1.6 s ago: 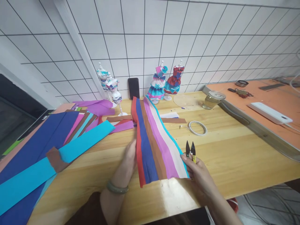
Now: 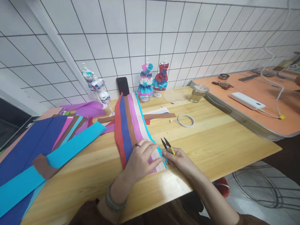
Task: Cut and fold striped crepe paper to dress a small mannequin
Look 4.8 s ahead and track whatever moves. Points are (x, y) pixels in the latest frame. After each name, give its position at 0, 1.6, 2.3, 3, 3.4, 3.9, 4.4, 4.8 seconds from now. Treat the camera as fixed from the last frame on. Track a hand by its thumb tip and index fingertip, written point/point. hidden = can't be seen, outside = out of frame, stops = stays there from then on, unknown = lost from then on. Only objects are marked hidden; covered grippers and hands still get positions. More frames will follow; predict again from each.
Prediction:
striped crepe paper sheet: (135, 130) (140, 140) (142, 138) (143, 138) (139, 134) (135, 131) (131, 128) (129, 128)
black and yellow thread snips: (168, 148) (173, 148) (174, 148) (169, 149) (162, 150) (163, 149) (152, 137) (151, 138)
right hand: (164, 151)/(167, 160) (168, 152)/(173, 160) (167, 155)/(173, 158) (161, 156)/(167, 157) (156, 159)/(161, 160) (154, 156)/(155, 153) (144, 146)/(147, 144) (144, 145)/(147, 147)

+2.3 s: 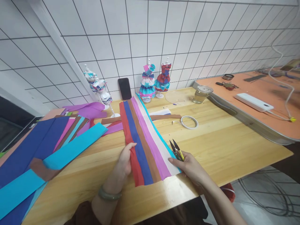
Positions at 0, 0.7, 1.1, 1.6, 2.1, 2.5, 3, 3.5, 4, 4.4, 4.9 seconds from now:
striped crepe paper sheet: (143, 141) (144, 140) (141, 136) (136, 133) (132, 130) (131, 130) (128, 125) (125, 126) (128, 126) (126, 126) (125, 125)
black and yellow thread snips: (177, 151) (172, 152) (165, 153) (165, 152) (154, 140) (153, 141) (152, 143) (153, 141) (154, 140) (150, 145) (149, 156)
left hand: (138, 145)/(142, 146) (147, 149)/(153, 149) (152, 154)/(157, 147) (148, 150)/(150, 141) (140, 142)/(139, 133) (140, 141)/(140, 133) (133, 137)/(130, 130) (135, 140)/(127, 130) (139, 142)/(131, 132) (136, 140)/(123, 131) (134, 138)/(124, 131)
right hand: (169, 158)/(176, 162) (164, 160)/(169, 161) (158, 163)/(163, 164) (156, 160)/(157, 156) (146, 149)/(148, 147) (146, 148)/(148, 149) (145, 150)/(147, 153) (147, 146)/(147, 148) (146, 146)/(149, 146) (150, 143)/(147, 151) (147, 147)/(143, 156)

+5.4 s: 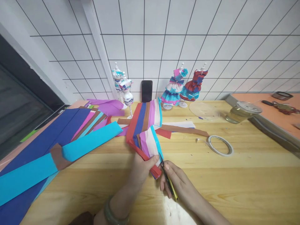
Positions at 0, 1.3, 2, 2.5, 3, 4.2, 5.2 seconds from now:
black and yellow thread snips: (168, 179) (167, 176) (166, 176) (166, 176) (167, 176) (168, 176) (163, 175)
left hand: (158, 155)/(152, 145) (159, 156)/(153, 147) (158, 155)/(154, 147) (158, 155)/(155, 148) (157, 154)/(154, 148) (158, 155)/(157, 151) (152, 148)/(150, 142)
right hand: (165, 164)/(162, 177) (166, 164)/(162, 178) (165, 165)/(163, 179) (165, 164)/(163, 179) (164, 164)/(163, 178) (165, 164)/(164, 178) (162, 170)/(160, 180)

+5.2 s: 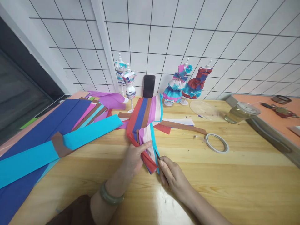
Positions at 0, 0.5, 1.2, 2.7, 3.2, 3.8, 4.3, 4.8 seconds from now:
striped crepe paper sheet: (144, 130) (146, 131) (146, 133) (147, 133) (147, 133) (147, 133) (147, 133) (147, 139)
left hand: (152, 141)/(150, 135) (156, 145)/(151, 135) (157, 146)/(154, 144) (157, 146)/(154, 141) (158, 147)/(154, 141) (157, 146)/(154, 142) (155, 143)/(154, 141) (150, 143)/(152, 137)
right hand: (160, 162)/(158, 171) (162, 160)/(161, 172) (162, 159)/(160, 171) (162, 159)/(160, 171) (162, 159)/(160, 171) (162, 159)/(161, 172) (162, 159)/(161, 171) (164, 161)/(164, 172)

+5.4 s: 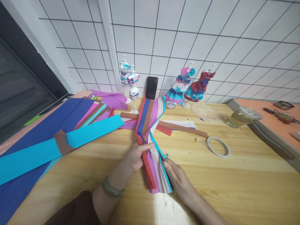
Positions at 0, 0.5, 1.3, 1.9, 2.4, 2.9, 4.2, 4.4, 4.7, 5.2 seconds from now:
striped crepe paper sheet: (149, 139) (149, 139) (150, 141) (151, 141) (151, 141) (151, 141) (151, 141) (150, 141) (150, 141) (153, 143)
left hand: (155, 144)/(154, 140) (157, 145)/(153, 143) (159, 150)/(156, 142) (160, 150)/(157, 141) (160, 150)/(157, 143) (160, 149)/(156, 143) (158, 146)/(156, 142) (158, 146)/(156, 141) (158, 146)/(155, 141) (161, 149)/(158, 143)

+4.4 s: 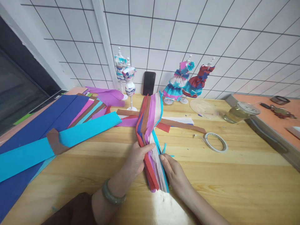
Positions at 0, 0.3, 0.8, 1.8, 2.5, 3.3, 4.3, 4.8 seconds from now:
striped crepe paper sheet: (148, 138) (147, 138) (151, 140) (153, 141) stops
left hand: (156, 144)/(153, 139) (156, 143)/(153, 139) (159, 147)/(156, 140) (162, 149)/(158, 137) stops

